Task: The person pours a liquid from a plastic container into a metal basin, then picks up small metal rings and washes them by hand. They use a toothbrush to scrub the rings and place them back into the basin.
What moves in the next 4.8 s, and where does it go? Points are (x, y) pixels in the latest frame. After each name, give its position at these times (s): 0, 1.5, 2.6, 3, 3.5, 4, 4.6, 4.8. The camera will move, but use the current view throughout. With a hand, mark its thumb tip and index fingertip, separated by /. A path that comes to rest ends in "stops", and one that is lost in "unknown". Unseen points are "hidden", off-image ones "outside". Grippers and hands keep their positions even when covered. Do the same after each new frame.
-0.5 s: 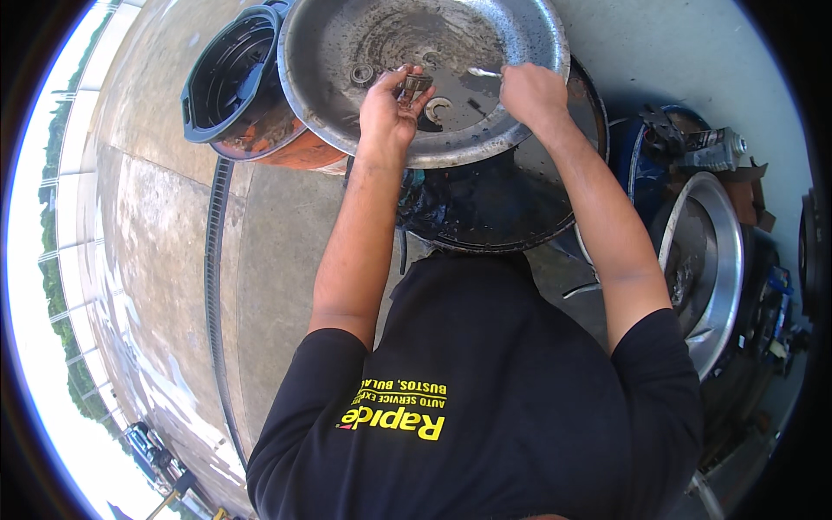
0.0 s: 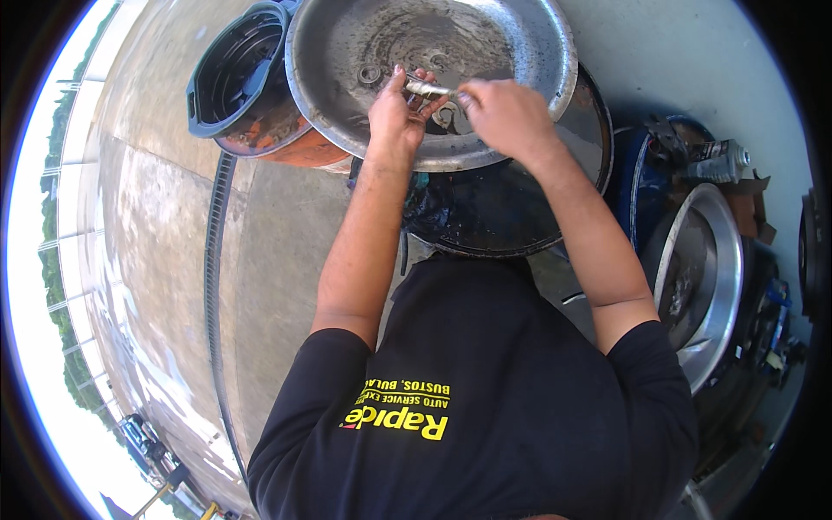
metal bearing ring: (419, 95) (407, 81) (427, 91) (423, 87) (398, 90) (411, 93) stops
white toothbrush: (446, 92) (465, 83) (462, 70) (440, 101) (502, 81) (440, 86) (431, 77) (429, 85)
left hand: (394, 71)/(407, 72) (373, 66)/(399, 68) (396, 76)/(423, 67) (375, 65)/(418, 62) (379, 74)/(384, 66) (390, 80)/(399, 67) (397, 86)/(400, 62) (396, 82)/(398, 58)
right hand: (474, 91)/(470, 85) (483, 94)/(480, 83) (484, 79)/(481, 72) (458, 110)/(458, 102) (510, 91)/(510, 88) (463, 96)/(462, 92) (439, 101)/(442, 101) (437, 99)/(439, 103)

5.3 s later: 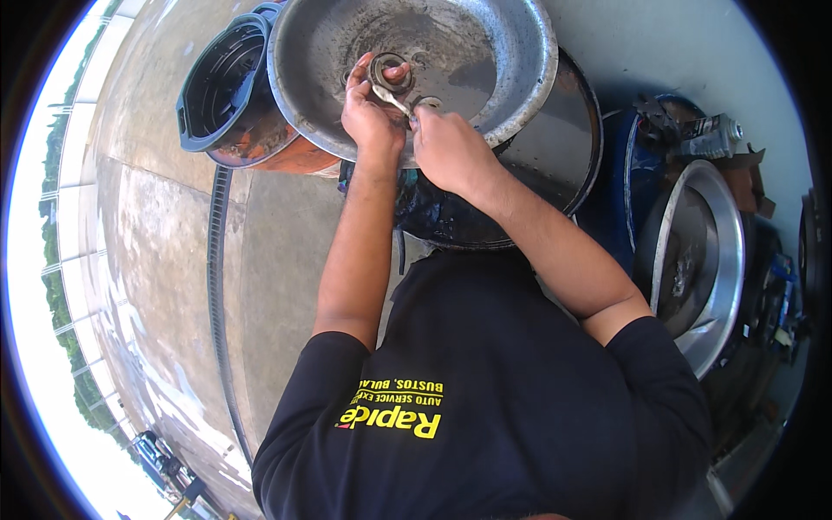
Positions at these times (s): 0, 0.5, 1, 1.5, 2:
white toothbrush: (404, 110) (407, 73) (417, 71) (416, 104) (438, 82)
left hand: (369, 82)/(372, 54) (361, 81)/(371, 54) (365, 77)/(378, 51) (351, 80)/(359, 51) (353, 79)/(362, 51)
right hand: (418, 118)/(422, 118) (420, 92)/(424, 88) (427, 86)/(431, 83) (435, 119)/(440, 110) (450, 95)/(454, 92)

